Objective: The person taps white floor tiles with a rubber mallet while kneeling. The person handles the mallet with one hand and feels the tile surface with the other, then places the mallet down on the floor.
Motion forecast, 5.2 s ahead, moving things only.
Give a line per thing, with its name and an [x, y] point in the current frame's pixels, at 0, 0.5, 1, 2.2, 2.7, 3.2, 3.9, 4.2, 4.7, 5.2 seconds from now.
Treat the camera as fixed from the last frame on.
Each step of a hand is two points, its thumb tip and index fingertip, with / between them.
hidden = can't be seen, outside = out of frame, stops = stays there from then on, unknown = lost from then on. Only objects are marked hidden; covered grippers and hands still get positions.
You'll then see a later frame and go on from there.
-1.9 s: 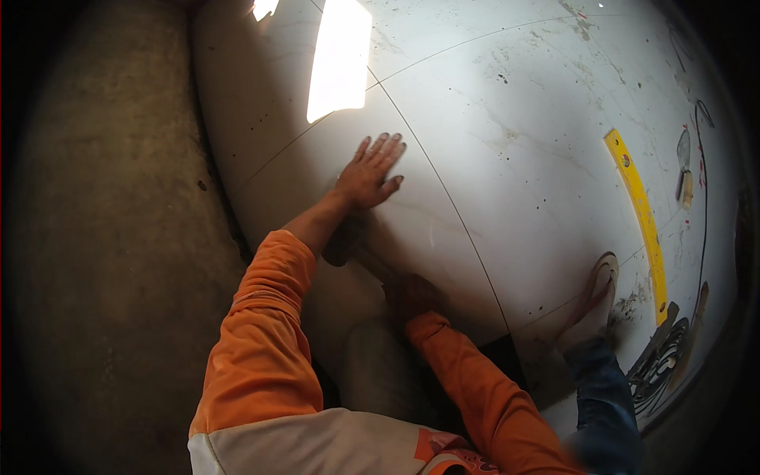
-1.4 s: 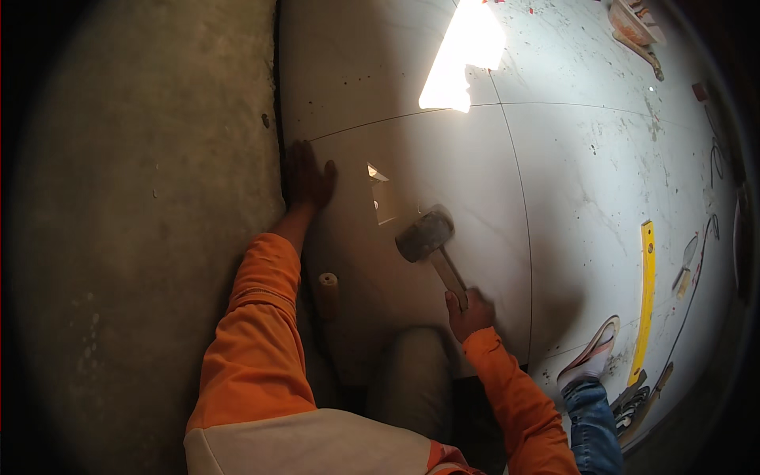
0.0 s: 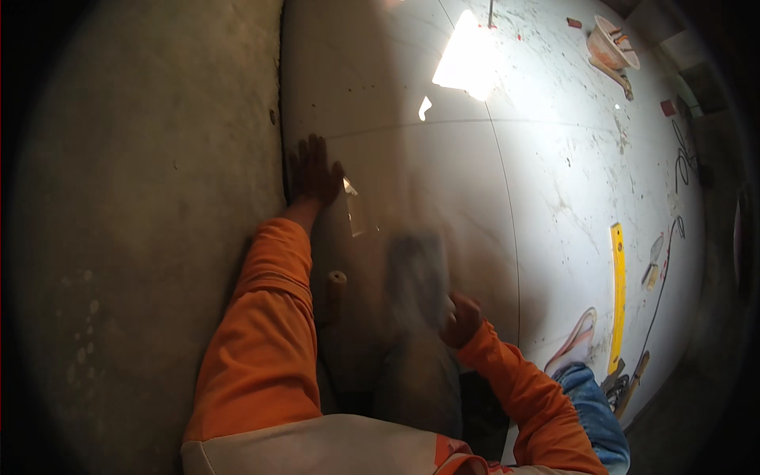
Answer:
rubber mallet with wooden handle: [425, 291] [430, 262] [401, 259] [425, 249] [432, 252] [428, 251] [428, 249] [432, 250] [420, 234] [426, 271]
right hand: [438, 307]/[446, 304] [439, 305]/[446, 302] [430, 304]/[438, 305] [447, 281]/[464, 265] [454, 274]/[465, 260] [450, 277]/[462, 261] [449, 284]/[467, 262] [454, 278]/[468, 262] [449, 283]/[457, 271] [446, 354]/[453, 337]

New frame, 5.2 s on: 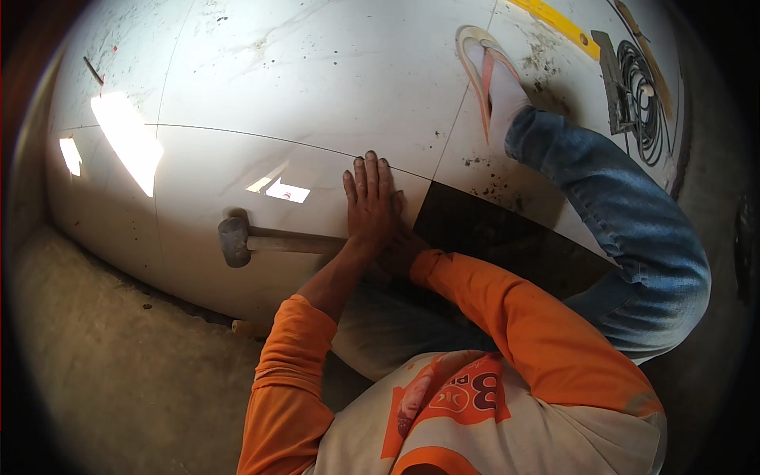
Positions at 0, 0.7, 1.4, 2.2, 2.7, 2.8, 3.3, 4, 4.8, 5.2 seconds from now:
rubber mallet with wooden handle: [271, 241] [271, 242] [279, 232] [217, 265] [228, 225] [199, 207] [258, 272] [211, 165] [284, 260] [267, 214]
left hand: [397, 193]/[380, 161] [434, 223]/[432, 187] [210, 126]/[183, 123] [192, 228]/[166, 229] unknown
right hand: [377, 250]/[364, 233] [369, 257]/[363, 236] [322, 249]/[316, 231] [245, 275]/[260, 252] [237, 230]/[255, 211] [232, 229]/[252, 211] [255, 265]/[270, 239] [250, 211]/[272, 191] [250, 219]/[266, 183] [281, 227]/[297, 195]

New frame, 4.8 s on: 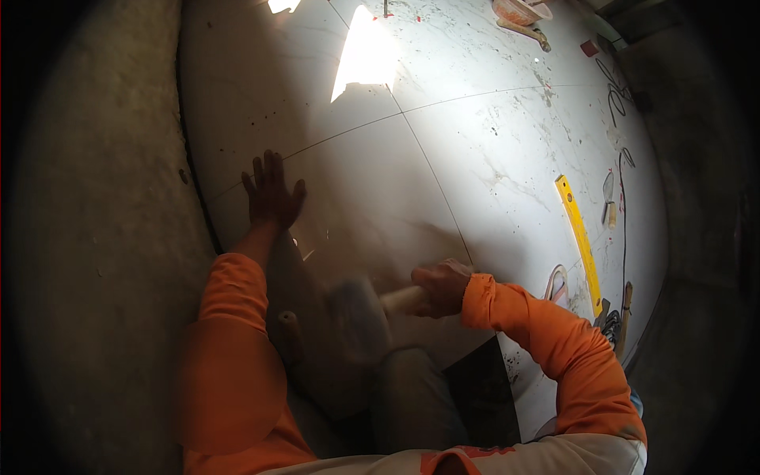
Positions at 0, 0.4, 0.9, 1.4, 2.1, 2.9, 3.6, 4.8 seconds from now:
rubber mallet with wooden handle: [380, 309] [381, 263] [365, 256] [358, 261] [354, 269] [365, 275] [338, 276] [453, 289]
right hand: [404, 259]/[422, 248] [391, 283]/[415, 274] [382, 284]/[404, 281] [377, 284]/[398, 281] [368, 286]/[383, 277] [363, 292]/[378, 284] [362, 318]/[356, 303] [492, 320]/[499, 304]

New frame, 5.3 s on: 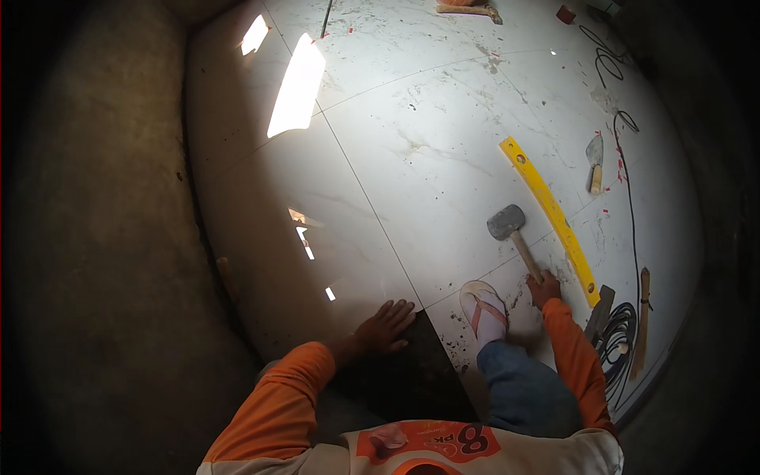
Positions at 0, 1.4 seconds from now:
left hand: [407, 343]/[413, 315] [384, 118]/[364, 109]
right hand: [527, 276]/[538, 278] [369, 56]/[379, 37]

